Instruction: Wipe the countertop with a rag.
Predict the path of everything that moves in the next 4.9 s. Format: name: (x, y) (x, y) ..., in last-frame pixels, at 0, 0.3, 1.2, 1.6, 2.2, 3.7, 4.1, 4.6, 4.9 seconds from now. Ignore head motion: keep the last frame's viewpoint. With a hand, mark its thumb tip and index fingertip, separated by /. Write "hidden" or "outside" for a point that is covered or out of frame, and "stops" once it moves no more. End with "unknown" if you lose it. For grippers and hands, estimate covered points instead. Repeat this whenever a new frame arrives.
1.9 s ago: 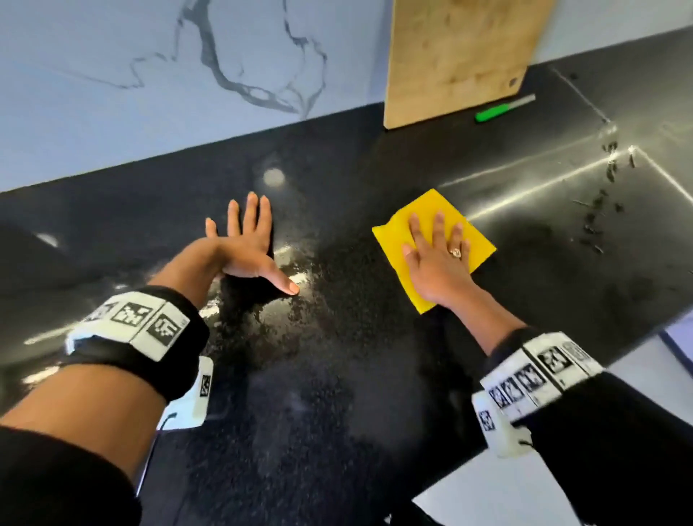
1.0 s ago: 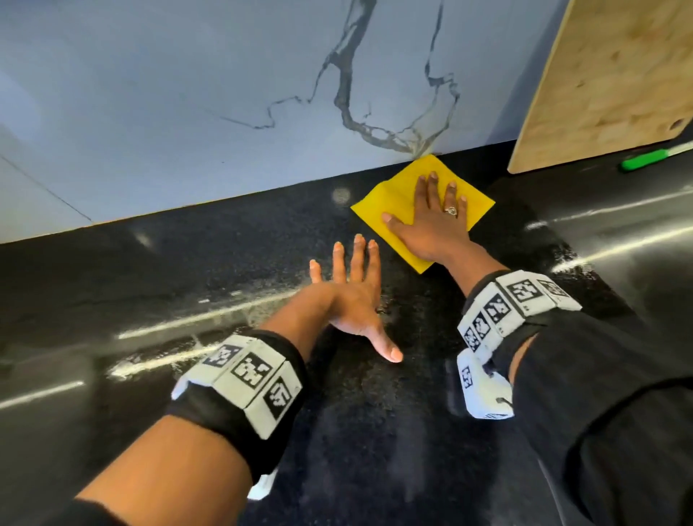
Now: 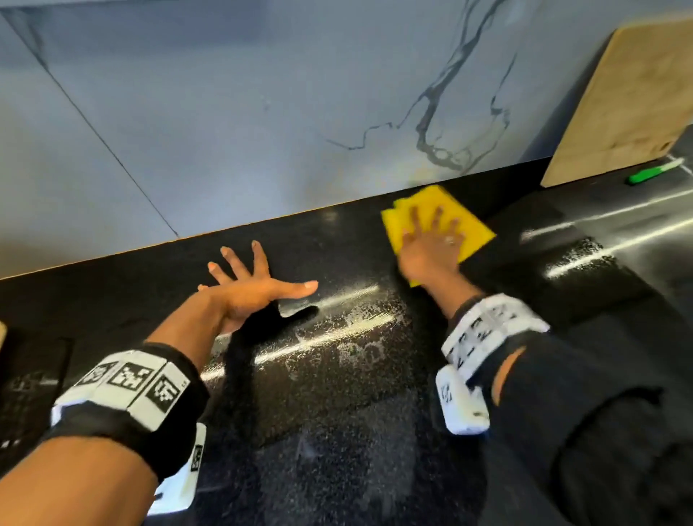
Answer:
yellow rag: (435, 228) (422, 294) (342, 311) (280, 260) (383, 374) outside outside outside outside
left hand: (319, 280)/(263, 249) (319, 290)/(260, 249) (217, 293)/(182, 265) (246, 285)/(216, 250) (362, 322)/(336, 274) outside outside/(653, 456) (669, 365)/(644, 303) (650, 319)/(609, 248)
right hand: (391, 246)/(397, 217) (407, 307)/(407, 272) (292, 346)/(292, 297) (270, 269)/(262, 242) (372, 422)/(361, 374) outside outside outside outside

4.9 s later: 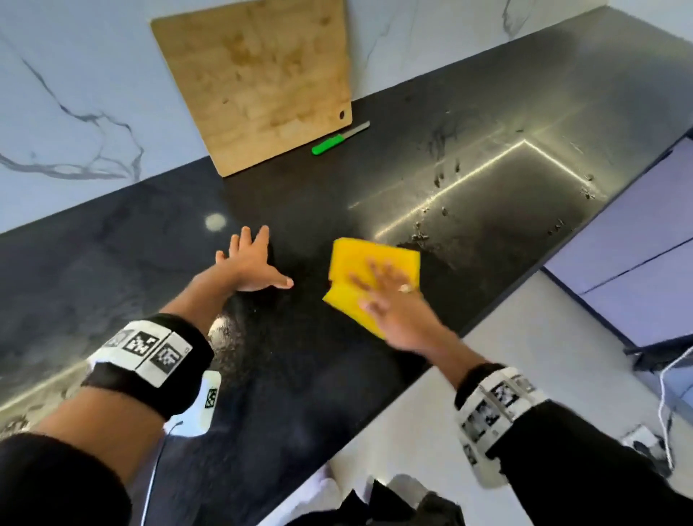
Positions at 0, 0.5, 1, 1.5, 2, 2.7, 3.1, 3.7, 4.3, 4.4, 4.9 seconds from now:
yellow rag: (374, 282) (319, 249) (280, 204) (414, 190) (488, 278) (421, 266) (352, 198) (362, 157) (354, 144) (327, 162) (28, 378)
wooden cutting board: (263, 85) (263, 85) (263, 85) (263, 85) (263, 85) (263, 85) (263, 85) (261, 93) (258, 110) (227, 140) outside
green-handled knife: (341, 138) (341, 138) (341, 138) (341, 138) (341, 138) (341, 138) (341, 138) (334, 144) (312, 129) (277, 142) outside
left hand: (290, 284)/(262, 226) (312, 289)/(261, 223) (312, 290)/(255, 223) (311, 288)/(264, 220) (400, 293)/(385, 228) (377, 272)/(369, 218) (341, 203)/(317, 178) (227, 125)/(190, 139) (200, 121)/(194, 134) (162, 154)/(162, 175) outside
right hand: (363, 298)/(355, 271) (334, 267)/(312, 240) (276, 232)/(259, 204) (388, 207)/(386, 181) (473, 297)/(468, 275) (425, 272)/(416, 245) (365, 210)/(348, 207) (336, 149)/(331, 137) (307, 142)/(308, 132) (278, 153)/(284, 150) outside

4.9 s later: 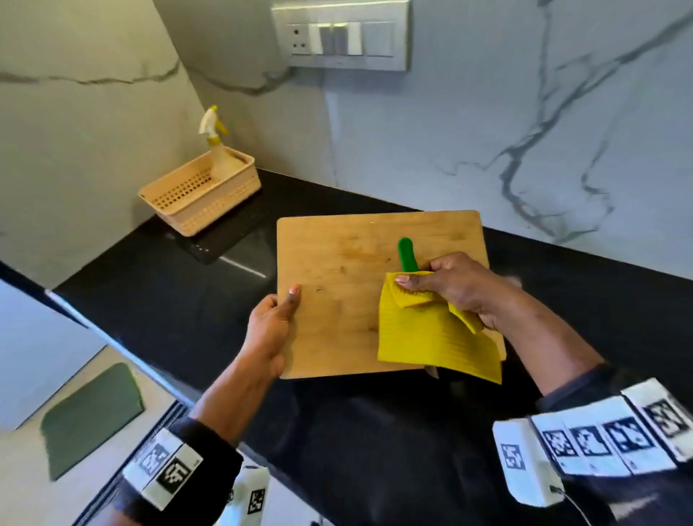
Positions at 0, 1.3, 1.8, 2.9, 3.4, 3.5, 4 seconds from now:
yellow rag: (435, 328) (571, 360) (622, 359) (601, 279) (678, 306) (593, 284) (615, 314)
wooden cutting board: (384, 293) (278, 291) stops
green-handled knife: (410, 269) (287, 295) stops
left hand: (293, 284)/(294, 301) (443, 320)/(438, 303) (485, 305)/(471, 283) (554, 300)/(529, 251) (493, 285)/(477, 250) (446, 257)/(431, 238) (488, 269)/(477, 246)
right hand: (382, 279)/(397, 288) (583, 364)/(587, 344) (548, 339)/(585, 325) (567, 281)/(581, 259) (608, 292)/(644, 277) (545, 279)/(574, 260) (595, 329)/(610, 310)

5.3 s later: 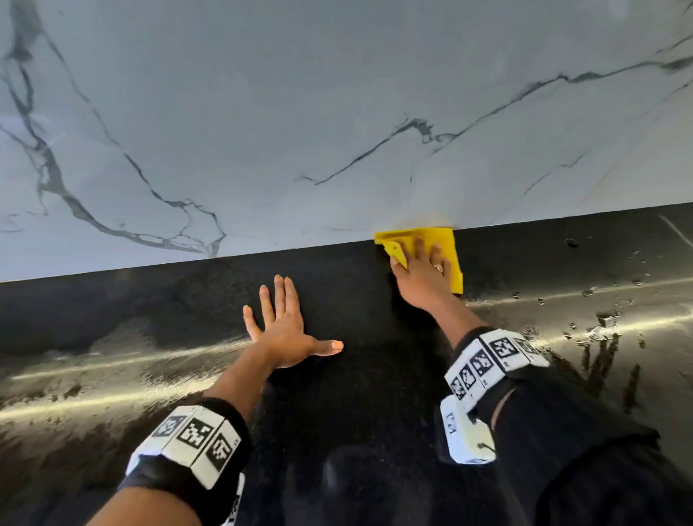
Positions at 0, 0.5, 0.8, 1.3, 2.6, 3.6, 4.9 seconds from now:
yellow rag: (424, 256) (282, 278) (530, 255) (609, 330) (479, 293) outside outside
left hand: (346, 345)/(285, 279) (328, 346)/(256, 289) (439, 363)/(403, 284) (446, 376)/(420, 289) (444, 376)/(423, 271) outside outside/(654, 484)
right hand: (394, 261)/(406, 243) (273, 308)/(268, 277) (498, 264)/(508, 245) (551, 337)/(556, 307) (457, 317)/(445, 284) outside outside

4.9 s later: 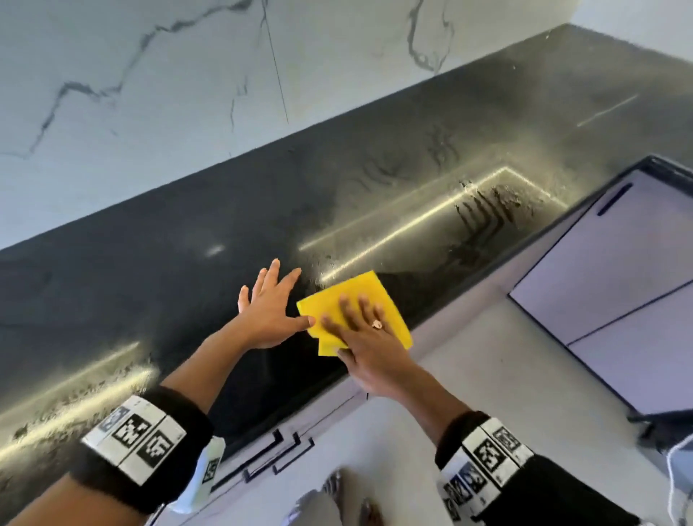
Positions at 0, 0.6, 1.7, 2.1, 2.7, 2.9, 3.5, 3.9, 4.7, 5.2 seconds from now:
yellow rag: (355, 317) (371, 132) (398, 139) (334, 235) (374, 277) (453, 228) (398, 217) (451, 191) (358, 151) (333, 134)
left hand: (311, 313)/(297, 263) (300, 185)/(268, 157) (301, 193)/(270, 161) (295, 264)/(274, 213) (326, 328)/(291, 273) (355, 337)/(316, 289) (356, 292)/(323, 237) (328, 228)/(304, 181) (333, 189)/(306, 147) (337, 188)/(307, 148)
right hand: (340, 335)/(329, 307) (364, 109)/(365, 101) (373, 152)/(373, 139) (345, 259)/(322, 253) (384, 311)/(356, 296) (426, 242)/(421, 221) (379, 232)/(371, 213) (426, 197)/(428, 177) (357, 167)/(343, 156) (341, 142)/(330, 135)

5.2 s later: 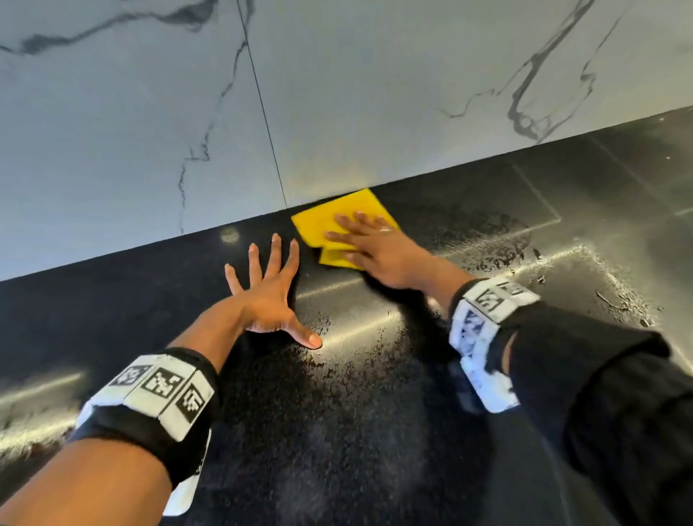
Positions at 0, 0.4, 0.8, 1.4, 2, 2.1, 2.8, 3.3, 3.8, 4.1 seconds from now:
yellow rag: (348, 227) (332, 246) (415, 307) (417, 484) outside outside (613, 286) (527, 183) (525, 176) (556, 202)
left hand: (322, 354)/(299, 247) (323, 353)/(297, 249) (326, 355)/(301, 246) (350, 475)/(376, 356) outside/(526, 404) (531, 511)/(544, 393) (510, 295)/(462, 210) (507, 282)/(435, 195) (510, 281)/(439, 195) (516, 281)/(442, 195)
right hand: (357, 246)/(345, 221) (322, 281)/(310, 247) (392, 358)/(381, 318) outside/(420, 473) outside outside (567, 304)/(560, 269) (497, 198)/(495, 174) (497, 199)/(485, 173) (539, 224)/(527, 196)

